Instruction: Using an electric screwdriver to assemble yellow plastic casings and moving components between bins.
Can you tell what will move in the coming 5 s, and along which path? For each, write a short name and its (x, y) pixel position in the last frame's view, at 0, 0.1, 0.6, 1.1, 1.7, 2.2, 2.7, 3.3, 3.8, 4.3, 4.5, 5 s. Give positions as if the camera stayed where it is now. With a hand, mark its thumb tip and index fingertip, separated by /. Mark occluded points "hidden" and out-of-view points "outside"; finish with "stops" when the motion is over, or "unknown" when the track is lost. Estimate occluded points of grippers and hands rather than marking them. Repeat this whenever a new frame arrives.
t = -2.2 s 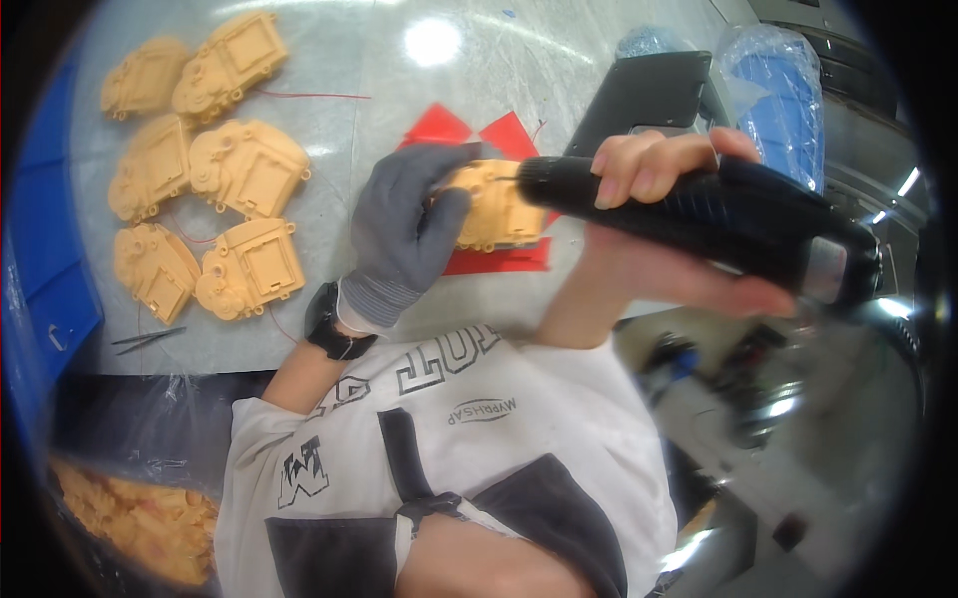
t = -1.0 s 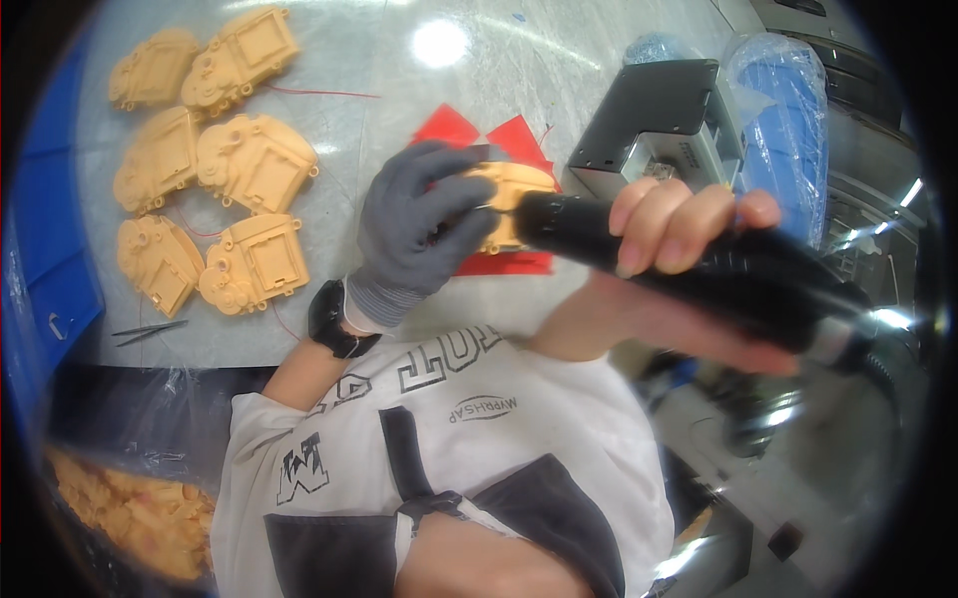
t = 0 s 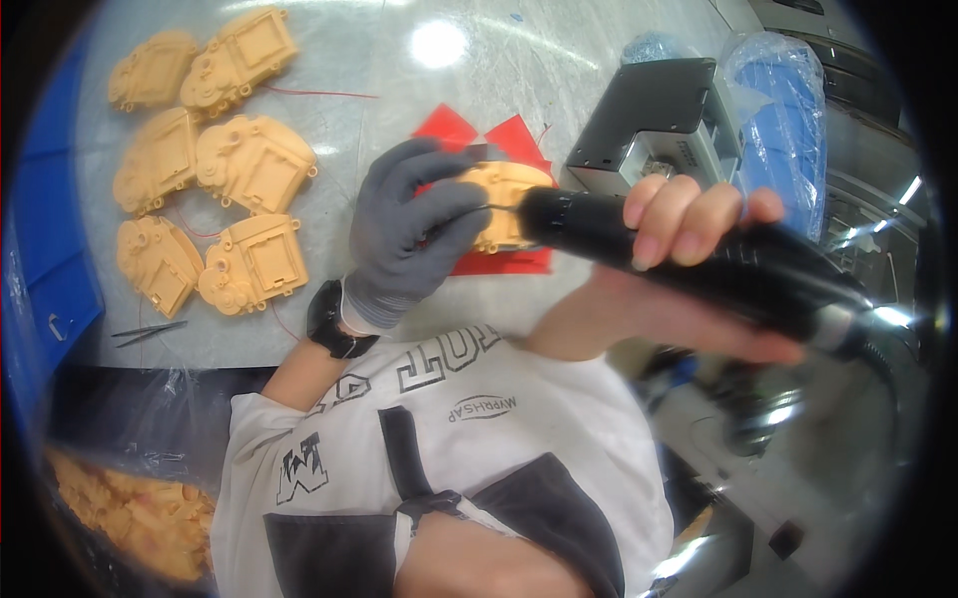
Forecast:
black electric screwdriver: (704, 262) (707, 262) (698, 258) (702, 235) (685, 206) (678, 171) (743, 289) (742, 272) (725, 309) (739, 254) (692, 329) (663, 322)
yellow plastic casing: (494, 206) (494, 206) (494, 206) (494, 206) (494, 206) (484, 204) (122, 507) hidden hidden hidden hidden hidden
yellow plastic casing: (253, 263) (253, 263) (253, 263) (253, 263) (253, 263) (253, 263) (253, 253) (252, 243) (473, 195) (477, 209) (481, 206) (485, 211)
left hand: (469, 215)/(474, 191) (472, 214)/(476, 192) (476, 218)/(481, 198) (467, 195)/(434, 126) (451, 192)/(445, 144) (470, 199)/(464, 146) (179, 384)/(196, 299) (275, 285)/(257, 233) (456, 260)/(504, 205) (455, 222)/(464, 154) (459, 215)/(472, 167) (466, 221)/(479, 179)
right hand: (792, 381)/(782, 196) (794, 380)/(783, 200) (795, 373)/(780, 191) (775, 376)/(761, 164) (747, 354)/(700, 129) (737, 319)/(661, 104) (798, 394)/(826, 277) (795, 366)/(803, 246) (771, 381)/(769, 278) (773, 335)/(760, 222) (732, 431)/(748, 287) (681, 441)/(690, 274)

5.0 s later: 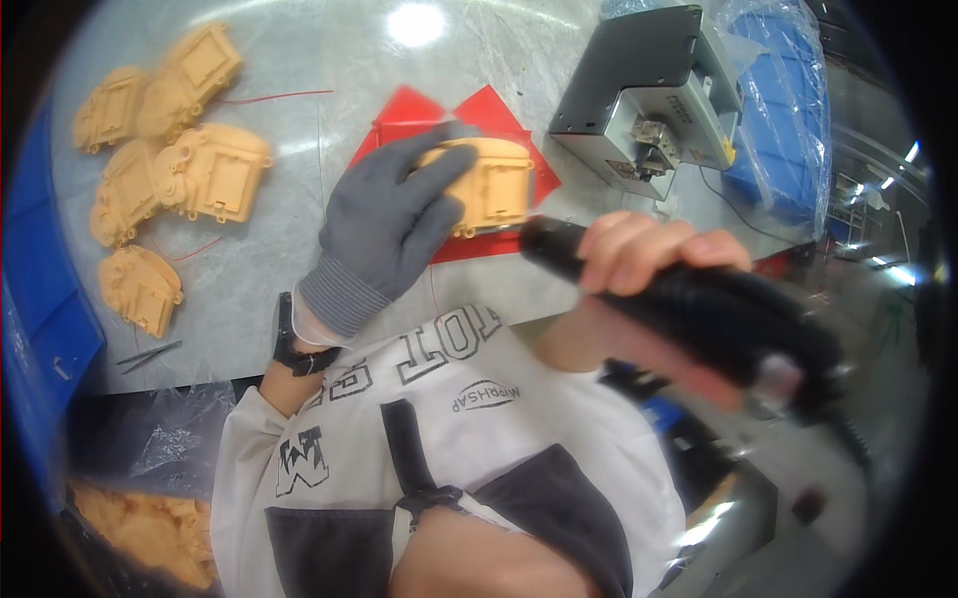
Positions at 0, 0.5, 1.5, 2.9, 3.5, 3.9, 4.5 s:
black electric screwdriver: (683, 302) (685, 322) (658, 358) (744, 219) (693, 186) (694, 195) (660, 152)
left hand: (452, 199)/(463, 151) (437, 187)/(455, 144) (427, 178)/(440, 135) (411, 183)/(426, 138) (427, 191)/(438, 138) (429, 200)/(443, 141) (440, 190)/(438, 126)
right hand: (704, 437)/(712, 245) (685, 441)/(691, 250) (697, 475)/(714, 325) (794, 311)/(770, 175) (755, 348)/(705, 94) (796, 360)/(749, 110) (773, 324)/(657, 64)

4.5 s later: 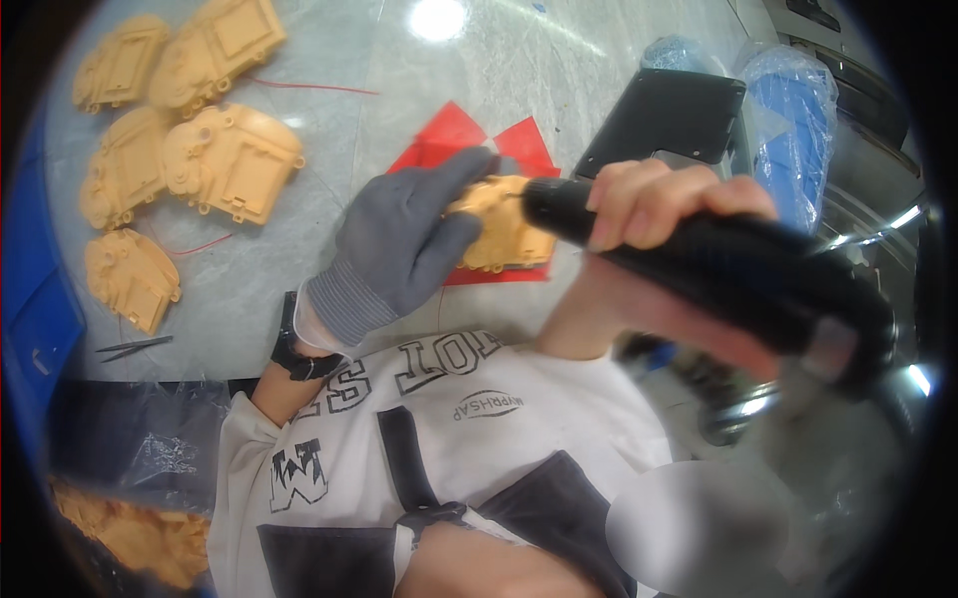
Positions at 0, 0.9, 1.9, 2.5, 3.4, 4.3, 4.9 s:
black electric screwdriver: (704, 263) (748, 295) (744, 346) (739, 278) (671, 353) (661, 359) (750, 323)
yellow plastic casing: (132, 278) (132, 278) (468, 226) (511, 232) (490, 217) (499, 222) (489, 219)
left hand: (471, 223)/(480, 157) (136, 503)/(142, 522) (458, 214)/(456, 166) (476, 226)/(475, 153) (453, 218)/(472, 178) (466, 221)/(484, 180) (440, 214)/(451, 174)
right hand: (751, 404)/(731, 198) (803, 379)/(810, 266) (782, 436)/(819, 353) (774, 362)/(772, 255) (650, 451)/(695, 306) (661, 455)/(693, 315) (761, 400)/(784, 290)

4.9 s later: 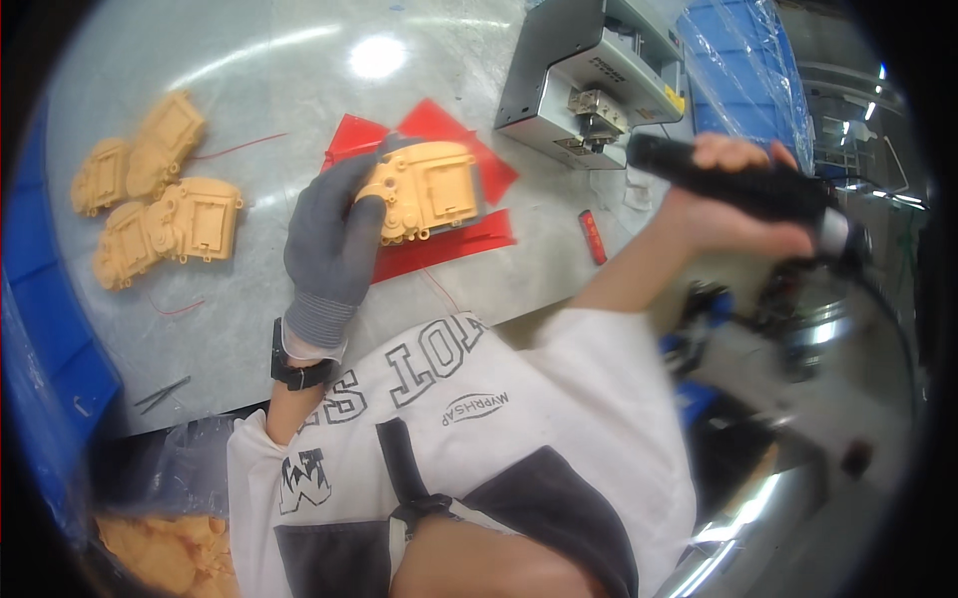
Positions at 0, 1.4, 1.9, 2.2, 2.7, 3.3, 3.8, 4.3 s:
black electric screwdriver: (745, 190) (483, 269) (740, 203) (702, 173) (584, 104) (524, 72) (506, 77) (610, 190)
yellow plastic casing: (419, 191) (413, 186) (421, 189) (417, 190) (410, 192) (396, 194) (409, 189) (407, 275)
left hand: (371, 202)/(369, 165) (379, 196)/(377, 154) (377, 201)/(376, 157) (375, 198)/(373, 154) (377, 199)/(377, 154) (379, 199)/(375, 152) (412, 204)/(377, 145) (365, 278)/(347, 254)
right hand: (800, 274)/(767, 138) (514, 344)/(438, 218) (800, 295)/(773, 150) (782, 255)/(719, 112) (733, 246)/outside (702, 214)/(456, 1) (634, 175)/(426, 17) (625, 183)/(630, 144)

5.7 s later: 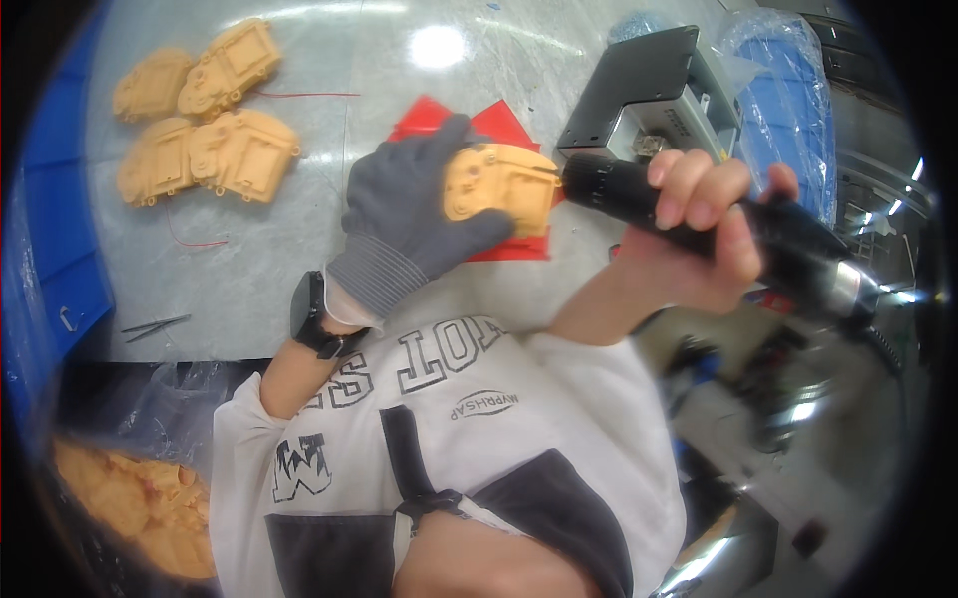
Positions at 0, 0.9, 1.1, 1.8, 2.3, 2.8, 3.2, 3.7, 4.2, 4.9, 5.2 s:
black electric screwdriver: (721, 224) (703, 204) (680, 173) (651, 120) (752, 292) (714, 249) (708, 255) (707, 278) (771, 241) (762, 233) (759, 237)
yellow plastic casing: (500, 188) (483, 186) (481, 187) (481, 187) (459, 213) hidden hidden hidden hidden hidden hidden
yellow plastic casing: (244, 154) (244, 154) (244, 154) (244, 154) (244, 154) (244, 154) (312, 178) (484, 188) stops
left hand: (489, 204)/(460, 127) (458, 160)/(450, 131) (446, 152)/(443, 135) (481, 180)/(466, 140) (433, 236)/(407, 204) (227, 251)/(197, 156) (310, 211)/(318, 136) (478, 238)/(515, 152) (471, 228)/(510, 147) (452, 231)/(507, 156) (480, 235)/(502, 148)
right hand: (732, 235)/(791, 160) (688, 194)/(751, 108) (645, 155)/(703, 70) (576, 103)/(612, 39) (800, 339)/(830, 300) (746, 248)/(766, 202) (732, 259)/(758, 210) (730, 278)/(752, 243) (779, 217)/(810, 202) (766, 203)/(793, 189) (763, 207)/(792, 195)

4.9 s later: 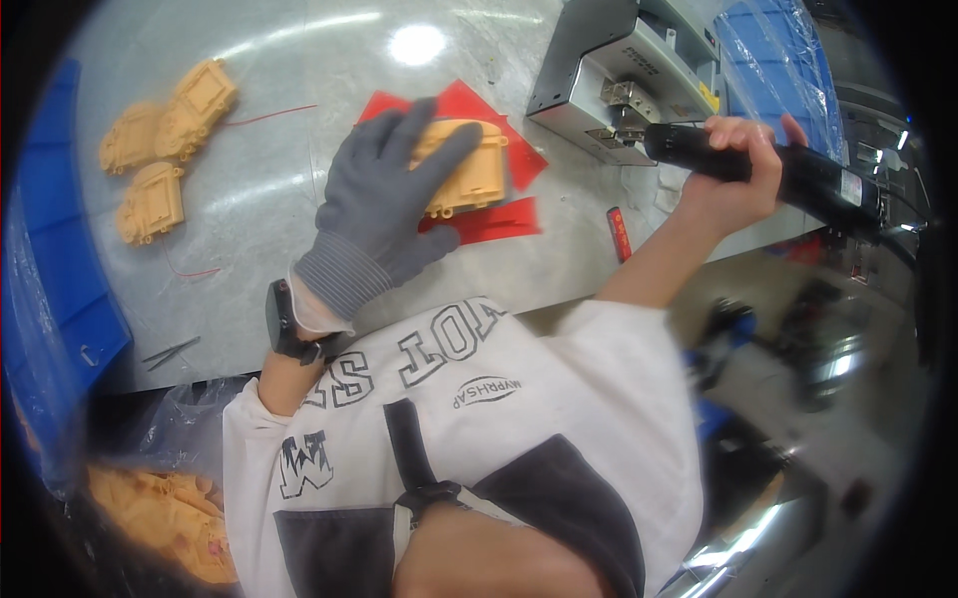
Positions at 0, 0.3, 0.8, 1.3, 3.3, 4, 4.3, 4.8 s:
black electric screwdriver: (760, 169) (758, 174) (747, 141) (666, 234) (613, 283) (521, 220) (523, 221) (775, 187)
left hand: (432, 220)/(468, 135) (453, 218)/(458, 127) (415, 175)/(419, 134) (407, 174)/(416, 136) (402, 167)/(416, 131) (409, 169)/(412, 132) (412, 170)/(417, 131) (398, 171)/(407, 141)
right hand: (757, 134)/(785, 115) (755, 139)/(786, 122) (731, 104)/(761, 92) (618, 222)/(685, 150) (570, 308)/(697, 205) (427, 232)/(473, 153) (430, 239)/(474, 171) (764, 160)/(804, 138)

